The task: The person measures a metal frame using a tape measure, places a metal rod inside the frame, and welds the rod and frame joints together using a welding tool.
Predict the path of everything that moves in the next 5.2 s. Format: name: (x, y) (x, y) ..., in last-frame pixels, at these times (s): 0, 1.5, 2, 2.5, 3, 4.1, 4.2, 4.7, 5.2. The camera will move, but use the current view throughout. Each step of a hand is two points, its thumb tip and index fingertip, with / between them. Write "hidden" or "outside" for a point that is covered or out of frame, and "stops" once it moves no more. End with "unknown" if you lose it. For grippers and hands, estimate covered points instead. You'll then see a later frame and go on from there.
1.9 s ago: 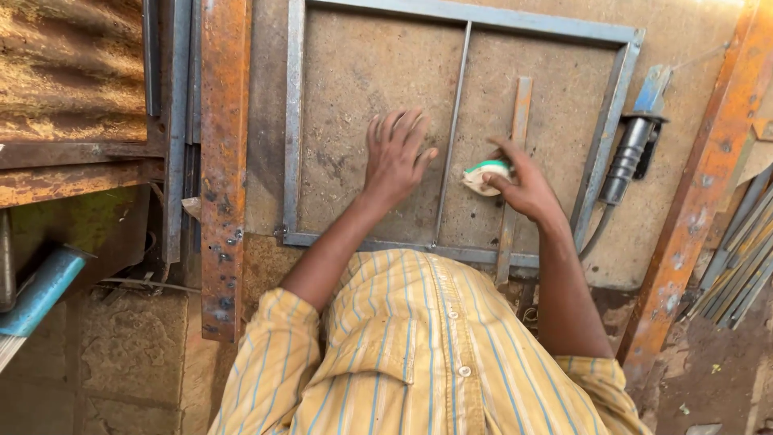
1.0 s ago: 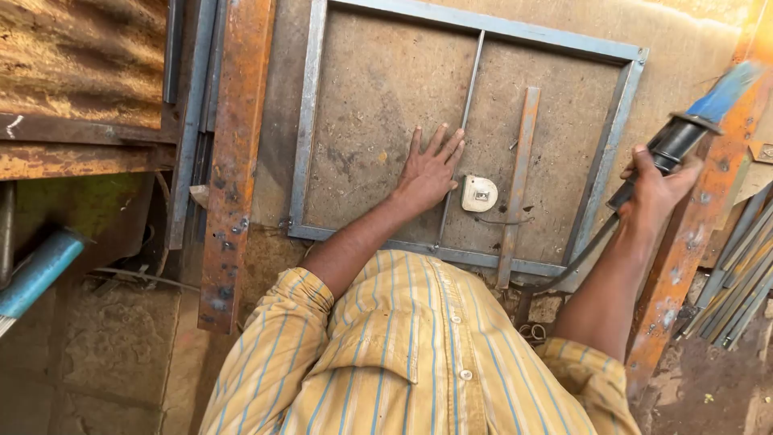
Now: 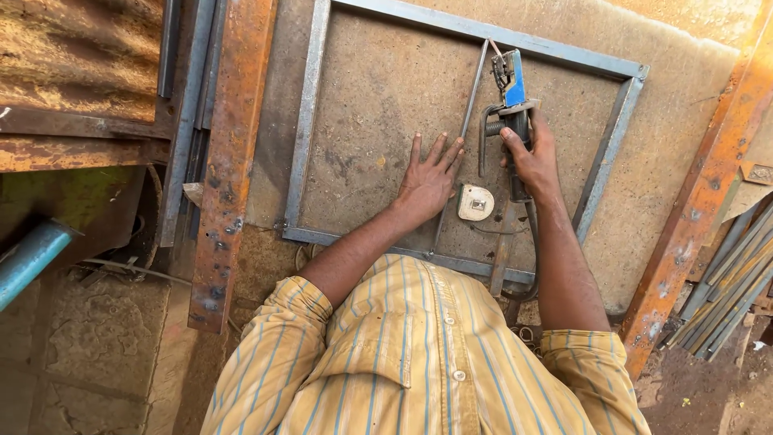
white and green tape measure: (476, 203) (476, 203) (476, 203) (476, 203) (476, 203) (295, 139) (276, 148) (263, 160) (263, 160)
blue and black welding electrode holder: (516, 121) (507, 121) (509, 120) (510, 122) (583, 135) (619, 230) stops
short rusty flat metal bar: (508, 211) (508, 211) (508, 211) (508, 211) (508, 211) (513, 189) (516, 184) (604, 245) (606, 288)
left hand: (451, 188)/(459, 151) (371, 253)/(360, 242) (369, 252)/(361, 241) (368, 253)/(361, 242) (369, 260)/(363, 234) (320, 157)/(286, 122) (296, 159)/(264, 127) (396, 254)/(389, 239) (390, 254)/(388, 236)
right hand: (504, 133)/(520, 108) (498, 130)/(514, 104) (500, 130)/(523, 100) (502, 131)/(522, 101) (568, 163)/(615, 115) (497, 217)/(516, 201) (503, 213)/(519, 198) (562, 276)/(589, 264) (575, 314)/(592, 303)

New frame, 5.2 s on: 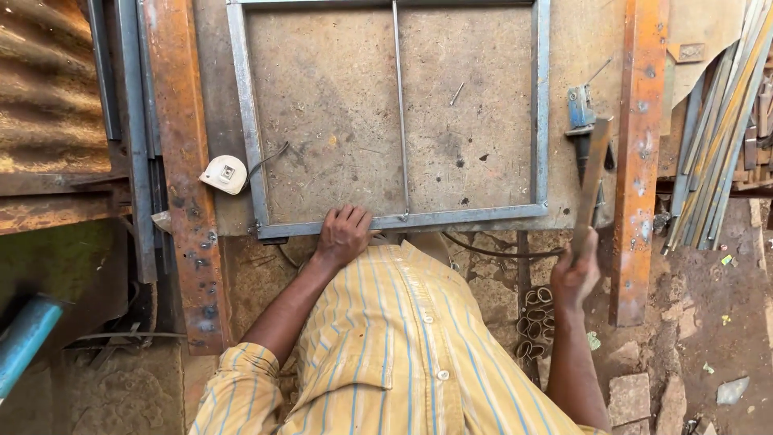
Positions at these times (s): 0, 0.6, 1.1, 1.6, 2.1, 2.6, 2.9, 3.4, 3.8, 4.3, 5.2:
white and green tape measure: (226, 174) (226, 174) (226, 174) (226, 174) (226, 174) (226, 174) (226, 174) (226, 174) (226, 174) (226, 174) (206, 167)
rectangular steel frame with center rod: (400, 109) (420, 61) (430, 23) (424, 24) (424, 37) (416, 61) (413, 90) (406, 121) (408, 121) (405, 113) (384, 100)
short rusty flat metal bar: (588, 205) (597, 199) (503, 98) (455, 92) (448, 102) (484, 178) (491, 182) (491, 182) (501, 234) (518, 310) (591, 109)
left hand: (375, 233)/(368, 217) (397, 137)/(366, 120) (407, 78)/(373, 60) (404, 75)/(370, 58) (405, 90)/(370, 71) (391, 136)/(360, 116) (390, 183)/(365, 164) (381, 223)/(364, 206) (380, 231)/(366, 213) (378, 229)/(366, 210) (223, 181)/(189, 148)
right hand: (572, 244)/(584, 228) (550, 242)/(580, 228) (481, 145)/(501, 118) (442, 115)/(464, 93) (435, 136)/(455, 114) (482, 210)/(493, 191) (515, 205)/(521, 193) (500, 216)/(517, 203) (507, 265)/(513, 257) (515, 332)/(516, 337) (588, 145)/(593, 136)

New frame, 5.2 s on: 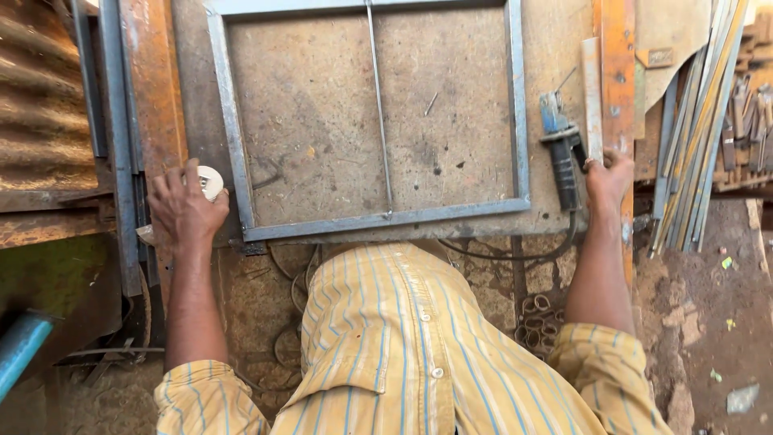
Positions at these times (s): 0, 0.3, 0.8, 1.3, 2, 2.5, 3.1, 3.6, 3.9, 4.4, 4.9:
white and green tape measure: (207, 184) (161, 179) (163, 202) (263, 213) (400, 229) (385, 175) (680, 171) (661, 183) (675, 180) stops
blue and black welding electrode holder: (560, 150) (560, 150) (557, 147) (575, 146) (586, 149) stops
short rusty flat metal bar: (593, 127) (591, 117) (610, 112) (610, 112) (610, 112) (610, 112) (610, 112) (610, 112) (610, 112) (610, 112) (634, 105)
left hand: (222, 196)/(189, 163) (185, 184)/(144, 167) (173, 208)/(141, 195) unknown
right hand: (589, 163)/(595, 154) (602, 144)/(612, 131) (552, 185)/(575, 151) (564, 181)/(591, 152) (538, 172)/(545, 162) (551, 187)/(557, 168) (678, 163)/(700, 162) (678, 161)/(711, 148) (673, 126)/(693, 122) (620, 130)/(652, 121) (623, 123)/(653, 110)

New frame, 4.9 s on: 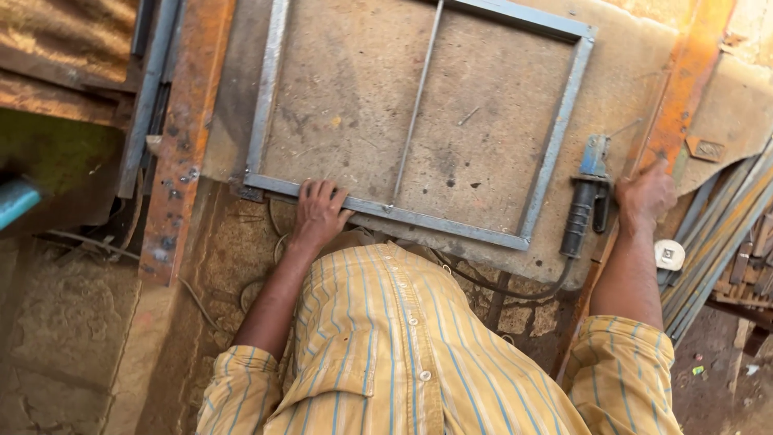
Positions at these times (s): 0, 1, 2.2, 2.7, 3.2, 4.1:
rectangular steel frame with center rod: (417, 100) (414, 98) hidden hidden outside (368, 89)
short rusty flat metal bar: (634, 157) (635, 153) (482, 164) (420, 83) (435, 96) (505, 279)
right hand: (622, 174)/(654, 168) (623, 180)/(630, 181) (472, 182)/(473, 175) (409, 90)/(407, 90) (422, 105)/(422, 101) (505, 289)/(490, 284)

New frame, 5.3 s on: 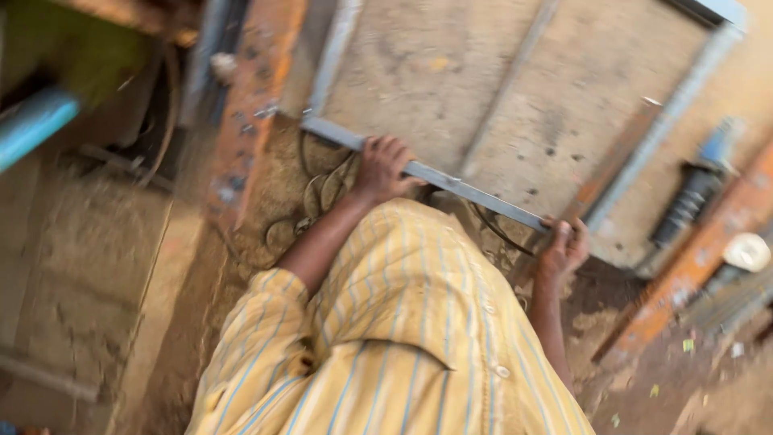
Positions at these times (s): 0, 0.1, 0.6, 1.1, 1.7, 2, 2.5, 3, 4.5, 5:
blue and black welding electrode holder: (702, 184) (702, 184) (702, 184) (699, 162) (715, 170) (697, 178) (662, 147) (665, 154) (689, 159) (689, 159)
rectangular steel frame with center rod: (510, 79) (504, 79) (516, 68) (492, 65) stops
short rusty flat metal bar: (586, 196) (591, 191) (648, 187) (637, 158) stops
left hand: (424, 185)/(408, 157) (423, 187)/(407, 157) (431, 180)/(410, 155) (434, 176)/(413, 150) (428, 168)/(411, 138) (356, 90)/(325, 62) outside outside outside outside
right hand: (564, 225)/(569, 216) (567, 225)/(571, 216) (641, 202)/(650, 193) (670, 180)/(712, 176) (685, 189)/(723, 172) (663, 196)/(716, 182) (617, 198)/(661, 196) (614, 198)/(660, 193) (534, 150)/(571, 132) (570, 54)/(624, 14)

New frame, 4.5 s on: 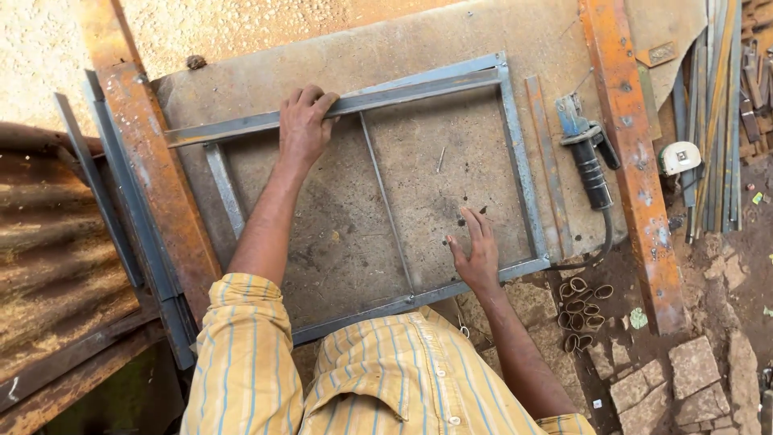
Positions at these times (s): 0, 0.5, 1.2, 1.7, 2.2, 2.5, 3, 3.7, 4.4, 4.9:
gray steel angle bar: (335, 106) (338, 108) (337, 114) (339, 109) (366, 101) stops
dark steel angle bar: (100, 191) (100, 191) (100, 191) (100, 191) (100, 191) (100, 191) (130, 227) (116, 215) (110, 200) (105, 175)
left hand: (337, 119)/(336, 98) (326, 124)/(321, 100) (266, 142)/(260, 130) (268, 138)/(261, 124) (163, 215)/(132, 211) (152, 278)/(134, 278) (149, 259)/(126, 260) (157, 228)/(143, 225) (125, 156)/(110, 157) (87, 134)/(84, 133)
right hand: (451, 237)/(465, 209) (418, 168)/(427, 129) (410, 93)/(403, 94) (412, 91)/(400, 86) (456, 144)/(471, 98) (518, 179)/(542, 144) (542, 208)/(568, 177) (542, 222)/(569, 194) (563, 251)/(595, 225) (578, 262)/(614, 238)

